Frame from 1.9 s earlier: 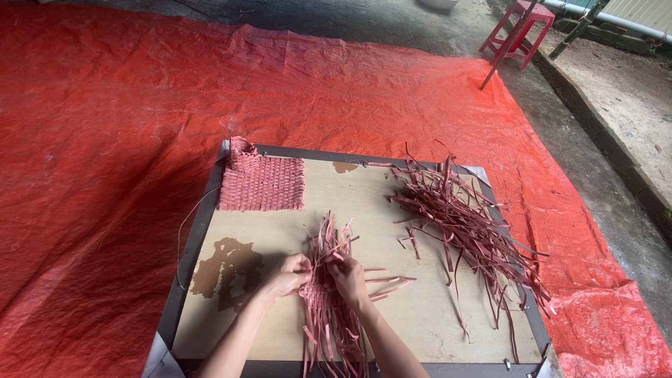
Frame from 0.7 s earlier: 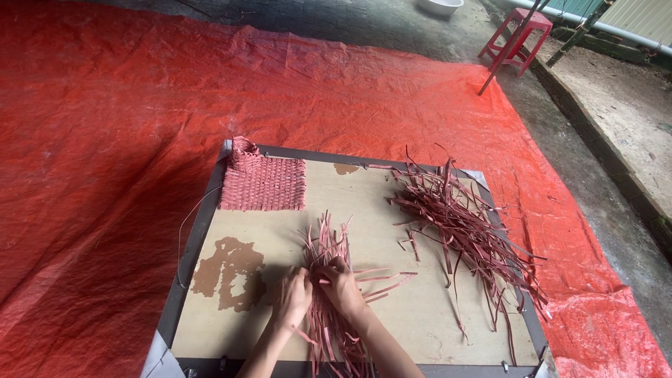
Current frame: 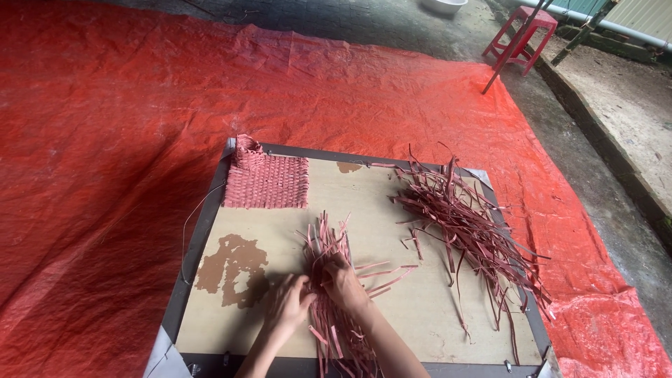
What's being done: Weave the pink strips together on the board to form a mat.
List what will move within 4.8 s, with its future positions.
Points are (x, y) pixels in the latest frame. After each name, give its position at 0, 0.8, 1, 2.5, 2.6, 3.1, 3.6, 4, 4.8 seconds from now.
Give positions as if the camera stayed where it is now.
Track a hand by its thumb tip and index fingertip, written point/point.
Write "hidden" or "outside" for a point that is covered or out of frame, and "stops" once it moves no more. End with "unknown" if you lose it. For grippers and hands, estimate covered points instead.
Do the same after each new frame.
left hand: (314, 293)/(306, 279) (311, 290)/(320, 271) (318, 288)/(318, 270) (313, 282)/(324, 273) (313, 282)/(323, 274) (318, 282)/(323, 271) stops
right hand: (324, 272)/(322, 271) (338, 275)/(322, 273) (347, 277)/(320, 276) (338, 285)/(331, 279) (342, 280)/(334, 279) (347, 254)/(343, 250) (344, 262)/(315, 238) (340, 256)/(318, 238) (342, 261)/(339, 269)

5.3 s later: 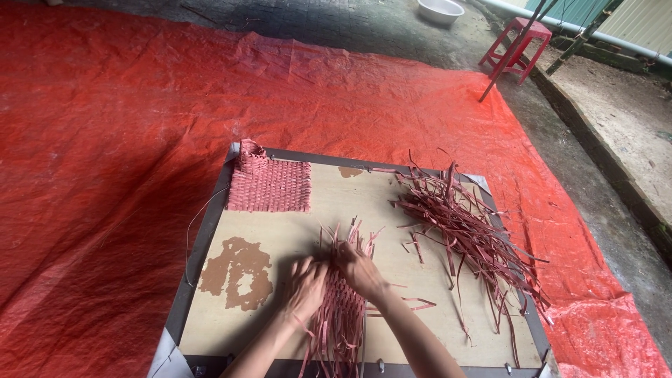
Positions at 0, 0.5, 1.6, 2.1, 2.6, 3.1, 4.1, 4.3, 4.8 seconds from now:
left hand: (322, 278)/(326, 262) (327, 261)/(326, 262) (326, 265)/(328, 252) (330, 279)/(331, 247) (327, 276)/(331, 264) (331, 276)/(334, 267) (328, 265)/(332, 261) (327, 264)/(330, 259) (333, 261)/(328, 253)
right hand: (343, 255)/(336, 259) (341, 274)/(336, 270) (338, 267)/(334, 263) (343, 266)/(334, 258) (336, 256)/(335, 254) (337, 263)/(337, 263) (341, 263)/(340, 260) (338, 268)/(334, 266) (335, 273)/(333, 270)

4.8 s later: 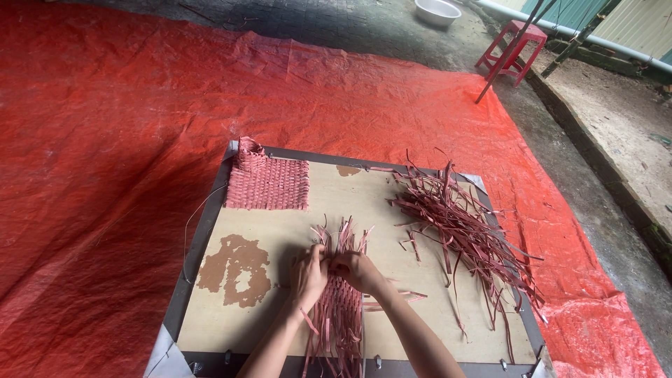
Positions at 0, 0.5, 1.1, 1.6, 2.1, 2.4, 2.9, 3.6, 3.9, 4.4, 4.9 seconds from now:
left hand: (330, 260)/(325, 252) (324, 265)/(327, 260) (322, 265)/(326, 262) (321, 264)/(325, 251) (318, 268)/(325, 257) (324, 263)/(325, 261) (327, 263)/(326, 260) (323, 259)/(323, 258) (325, 268)/(328, 264) (327, 266)/(325, 270) (333, 267)/(329, 265)
right hand: (332, 271)/(330, 268) (334, 269)/(330, 259) (331, 268)/(332, 274) (338, 253)/(333, 259) (333, 240)/(336, 246) (328, 239)/(328, 235) (324, 246)/(324, 246) (333, 261)/(330, 261) (332, 267)/(333, 268) (341, 256)/(338, 253) (331, 256)/(335, 261)

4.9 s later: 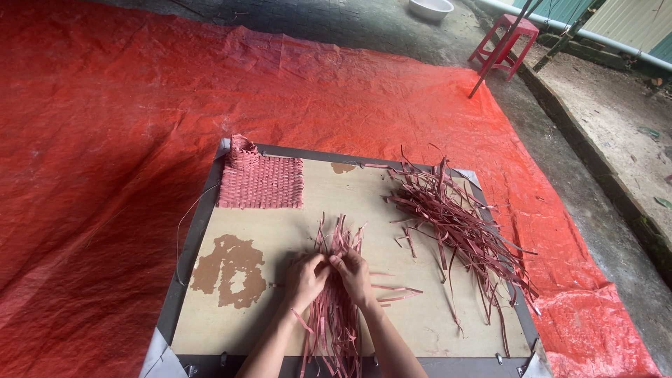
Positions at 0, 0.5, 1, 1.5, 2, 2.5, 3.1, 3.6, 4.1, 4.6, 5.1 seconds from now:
left hand: (330, 267)/(326, 265) (327, 262)/(320, 259) (323, 262)/(329, 257) (321, 263)/(326, 262) (315, 264)/(328, 258) (315, 265)/(327, 259) (316, 263)/(326, 260) (312, 258)/(317, 253) (296, 256)/(304, 250) (316, 266)/(311, 255) (313, 268)/(315, 261)

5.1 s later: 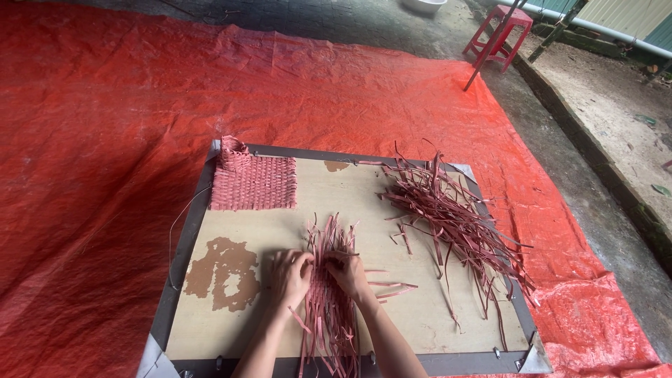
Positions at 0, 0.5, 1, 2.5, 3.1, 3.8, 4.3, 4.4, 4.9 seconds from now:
left hand: (310, 266)/(311, 259) (310, 268)/(316, 258) (318, 263)/(326, 262) (323, 262)/(322, 262) (321, 259)/(307, 251) (325, 262)/(323, 257) (323, 260)/(327, 254) (323, 260)/(326, 258) (322, 260)/(323, 260)
right hand: (327, 264)/(323, 254) (327, 264)/(323, 254) (328, 262)/(325, 252) (325, 259)/(323, 263) (333, 256)/(329, 254) (341, 261)/(334, 246) (346, 256)/(360, 240) (348, 256)/(357, 245) (327, 261)/(326, 259)

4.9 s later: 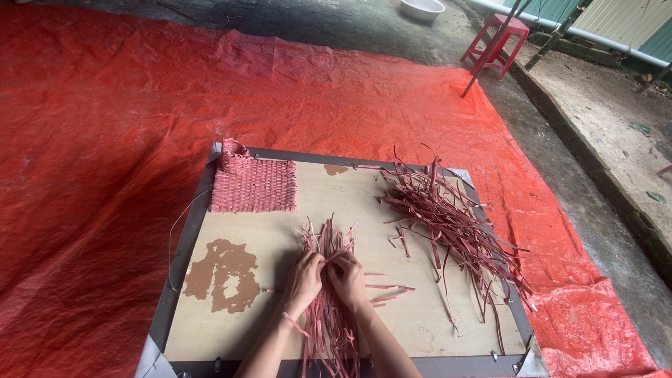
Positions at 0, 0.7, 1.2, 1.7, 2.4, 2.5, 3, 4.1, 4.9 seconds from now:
left hand: (322, 264)/(323, 264) (322, 263)/(323, 264) (322, 263)/(323, 265) (321, 264)/(323, 265) (320, 264)/(322, 264) (323, 261)/(322, 264) (317, 266)/(327, 258) (319, 268)/(326, 266) (315, 276)/(326, 267)
right hand: (327, 265)/(327, 263) (330, 261)/(329, 255) (326, 253)/(326, 249) (328, 254)/(332, 253) (331, 265)/(331, 265) (333, 276)/(334, 279) (332, 262)/(332, 257) (330, 266)/(335, 263) (356, 265)/(352, 255)

